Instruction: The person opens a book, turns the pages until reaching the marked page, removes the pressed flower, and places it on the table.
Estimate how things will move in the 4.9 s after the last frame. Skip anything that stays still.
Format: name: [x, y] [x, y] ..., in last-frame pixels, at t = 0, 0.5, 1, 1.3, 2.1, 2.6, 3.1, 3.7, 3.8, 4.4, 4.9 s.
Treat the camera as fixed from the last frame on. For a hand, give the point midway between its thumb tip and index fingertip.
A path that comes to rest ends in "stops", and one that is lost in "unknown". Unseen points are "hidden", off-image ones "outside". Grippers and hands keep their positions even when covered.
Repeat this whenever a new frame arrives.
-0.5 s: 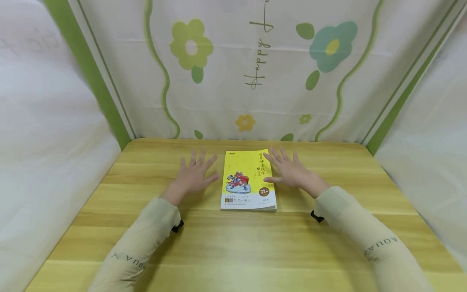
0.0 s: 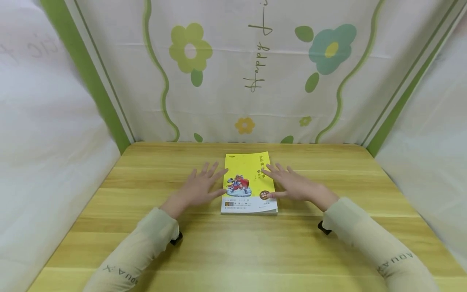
left hand: [226, 181] [238, 193] [243, 201] [243, 203] [246, 205] [249, 205] [252, 206] [251, 201] [252, 199] [255, 193] [247, 185]
right hand: [265, 184] [267, 203] [268, 205] [268, 204] [266, 199] [264, 198] [265, 196] [270, 189] [272, 187] [268, 201] [263, 208]

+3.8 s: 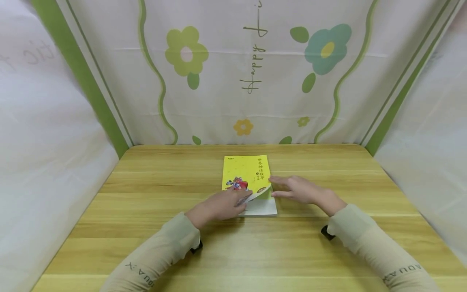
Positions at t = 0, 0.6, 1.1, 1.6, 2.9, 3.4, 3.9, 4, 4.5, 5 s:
yellow paperback book: [247, 185] [248, 185] [247, 184] [246, 185] [233, 184] stops
left hand: [250, 201] [253, 195] [245, 187] [237, 172] [227, 185] [221, 186] unknown
right hand: [270, 189] [266, 202] [262, 209] [263, 210] [263, 210] [264, 209] [266, 208] [267, 208] [267, 204] [267, 197]

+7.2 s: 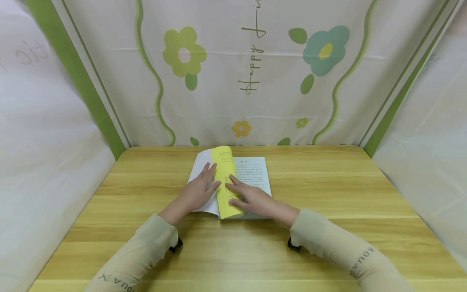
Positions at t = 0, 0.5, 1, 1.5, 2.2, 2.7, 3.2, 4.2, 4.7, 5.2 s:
left hand: [218, 174] [221, 181] [218, 182] [219, 182] [218, 184] [216, 181] [222, 185] [218, 187] stops
right hand: [226, 195] [219, 202] [237, 205] [250, 215] [257, 213] unknown

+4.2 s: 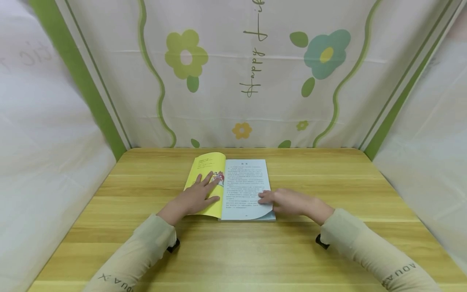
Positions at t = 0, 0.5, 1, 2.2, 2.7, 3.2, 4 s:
left hand: [219, 189] [219, 189] [219, 189] [217, 177] [220, 179] [220, 186] [219, 184]
right hand: [266, 206] [260, 201] [259, 181] [230, 195] [224, 198] [224, 201] [254, 213]

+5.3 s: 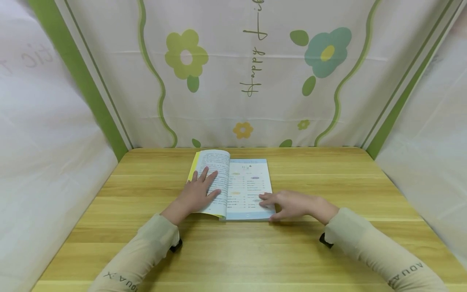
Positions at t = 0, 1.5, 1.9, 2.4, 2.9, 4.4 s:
right hand: [265, 214] [267, 203] [263, 194] [260, 178] [244, 185] [225, 199]

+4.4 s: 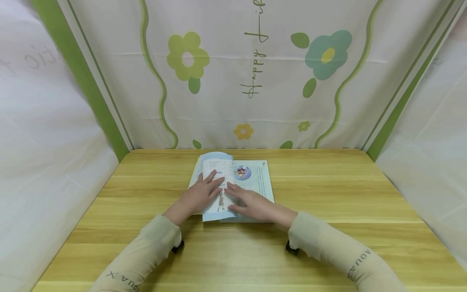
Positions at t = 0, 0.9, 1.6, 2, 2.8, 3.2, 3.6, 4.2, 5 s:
right hand: [226, 200] [257, 215] [262, 215] [267, 213] [266, 183] [262, 177] [250, 184] [236, 195] [227, 202]

